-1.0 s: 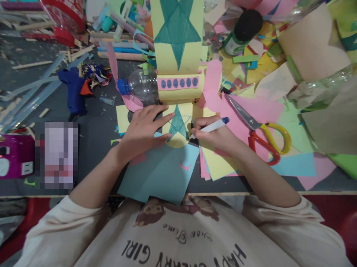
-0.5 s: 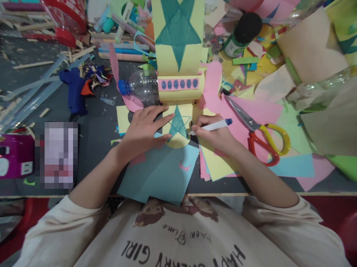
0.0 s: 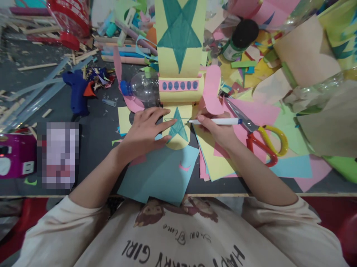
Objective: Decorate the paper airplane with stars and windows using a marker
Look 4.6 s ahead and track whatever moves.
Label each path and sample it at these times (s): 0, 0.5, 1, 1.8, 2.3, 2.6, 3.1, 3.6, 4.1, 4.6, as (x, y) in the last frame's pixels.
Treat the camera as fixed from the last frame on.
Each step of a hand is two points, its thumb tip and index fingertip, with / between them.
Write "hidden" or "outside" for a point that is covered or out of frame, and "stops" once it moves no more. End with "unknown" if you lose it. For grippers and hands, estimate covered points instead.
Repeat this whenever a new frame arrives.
white marker with blue end: (216, 122) (207, 118) (205, 119) (205, 120) (206, 118) (206, 119) (213, 116) (209, 134) (208, 136) (211, 134)
left hand: (171, 135)/(175, 121) (166, 136)/(179, 132) (167, 136)/(180, 134) (169, 137)/(181, 136) (170, 138)/(181, 137) (169, 138)/(181, 137) (169, 137)/(180, 136) (169, 138)/(183, 134) (172, 140)/(183, 137) (173, 140)/(182, 137)
right hand: (192, 117)/(199, 126) (183, 114)/(191, 121) (182, 117)/(190, 122) (184, 121)/(191, 125) (187, 117)/(194, 122) (186, 117)/(191, 122) (189, 113)/(197, 121) (190, 130)/(193, 131) (189, 132)/(190, 135) (193, 130)/(194, 132)

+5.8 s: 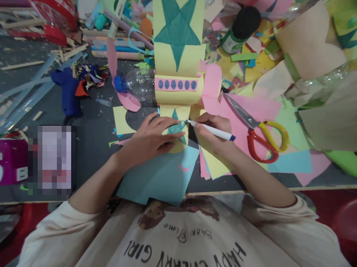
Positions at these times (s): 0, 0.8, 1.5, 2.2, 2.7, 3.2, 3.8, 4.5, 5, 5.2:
white marker with blue end: (211, 130) (208, 133) (207, 132) (208, 130) (212, 128) (209, 130) (212, 127) (221, 123) (223, 124) (209, 124)
left hand: (171, 140)/(182, 136) (172, 145)/(182, 138) (172, 144)/(182, 139) (172, 145)/(183, 139) (173, 145)/(182, 139) (172, 143)/(183, 139) (172, 144)/(184, 134) (165, 126)/(171, 123) (166, 128)/(172, 123) (169, 132)/(172, 120)
right hand: (193, 125)/(194, 126) (186, 132)/(189, 138) (189, 130)/(193, 132) (189, 129)/(196, 134) (191, 128)/(201, 132) (189, 131)/(196, 134) (192, 126)/(196, 128) (227, 111)/(196, 105) (216, 115)/(200, 120) (189, 118)/(189, 123)

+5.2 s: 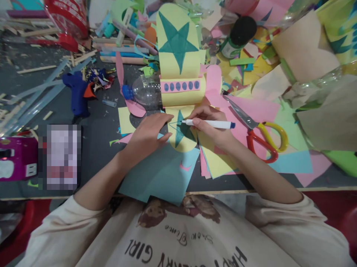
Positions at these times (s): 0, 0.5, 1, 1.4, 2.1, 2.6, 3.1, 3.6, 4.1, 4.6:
white marker with blue end: (209, 124) (192, 123) (194, 122) (193, 122) (195, 123) (193, 123) (194, 122) (197, 121) (198, 120) (195, 122)
right hand: (190, 118)/(190, 122) (174, 123)/(178, 126) (177, 124)/(182, 128) (178, 122)/(183, 127) (177, 125)/(184, 128) (177, 122)/(184, 127) (179, 122)/(184, 127) (180, 122)/(185, 126) (176, 116)/(189, 125) (180, 120)/(189, 127)

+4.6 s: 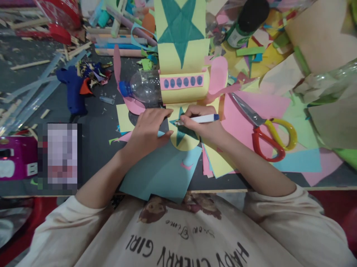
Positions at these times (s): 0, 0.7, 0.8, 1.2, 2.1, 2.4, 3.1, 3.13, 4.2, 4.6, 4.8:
right hand: (180, 118)/(190, 125) (179, 116)/(192, 123) (178, 115)/(190, 123) (180, 118)/(194, 124) (174, 112)/(189, 121) (175, 117)/(192, 123) (178, 116)/(191, 122) (178, 115)/(191, 122) (179, 114)/(190, 121) (181, 121)/(184, 122) (179, 119)/(186, 124)

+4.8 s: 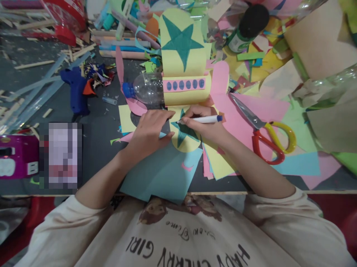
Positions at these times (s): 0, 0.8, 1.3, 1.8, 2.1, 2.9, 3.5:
white marker with blue end: (200, 119) (202, 120) (203, 119) (200, 121) (215, 116) (217, 132) (258, 135)
left hand: (175, 130)/(174, 117) (174, 130)/(175, 116) (173, 129)/(174, 117) (173, 129)/(174, 117) (174, 129)/(175, 117) (171, 130)/(173, 116) (161, 117)/(168, 114)
right hand: (181, 120)/(187, 126) (183, 120)/(190, 126) (182, 121)/(190, 126) (181, 122)/(188, 127) (191, 107)/(194, 121) (198, 131)/(200, 134) (267, 137)/(227, 117)

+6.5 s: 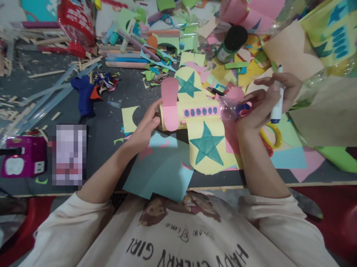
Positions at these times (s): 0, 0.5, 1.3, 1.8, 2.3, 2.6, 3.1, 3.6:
white marker with blue end: (277, 100) (251, 94) (201, 108) (197, 110) (202, 107) (204, 107) (207, 105) (197, 109)
left hand: (159, 119)/(167, 100) (172, 125)/(166, 100) stops
right hand: (277, 80)/(271, 83) (230, 79)/(223, 87) (173, 111)/(180, 115) (171, 112)/(182, 117) (175, 110)/(186, 116) (179, 110)/(191, 116) (177, 105)/(181, 112) (171, 111)/(173, 116)

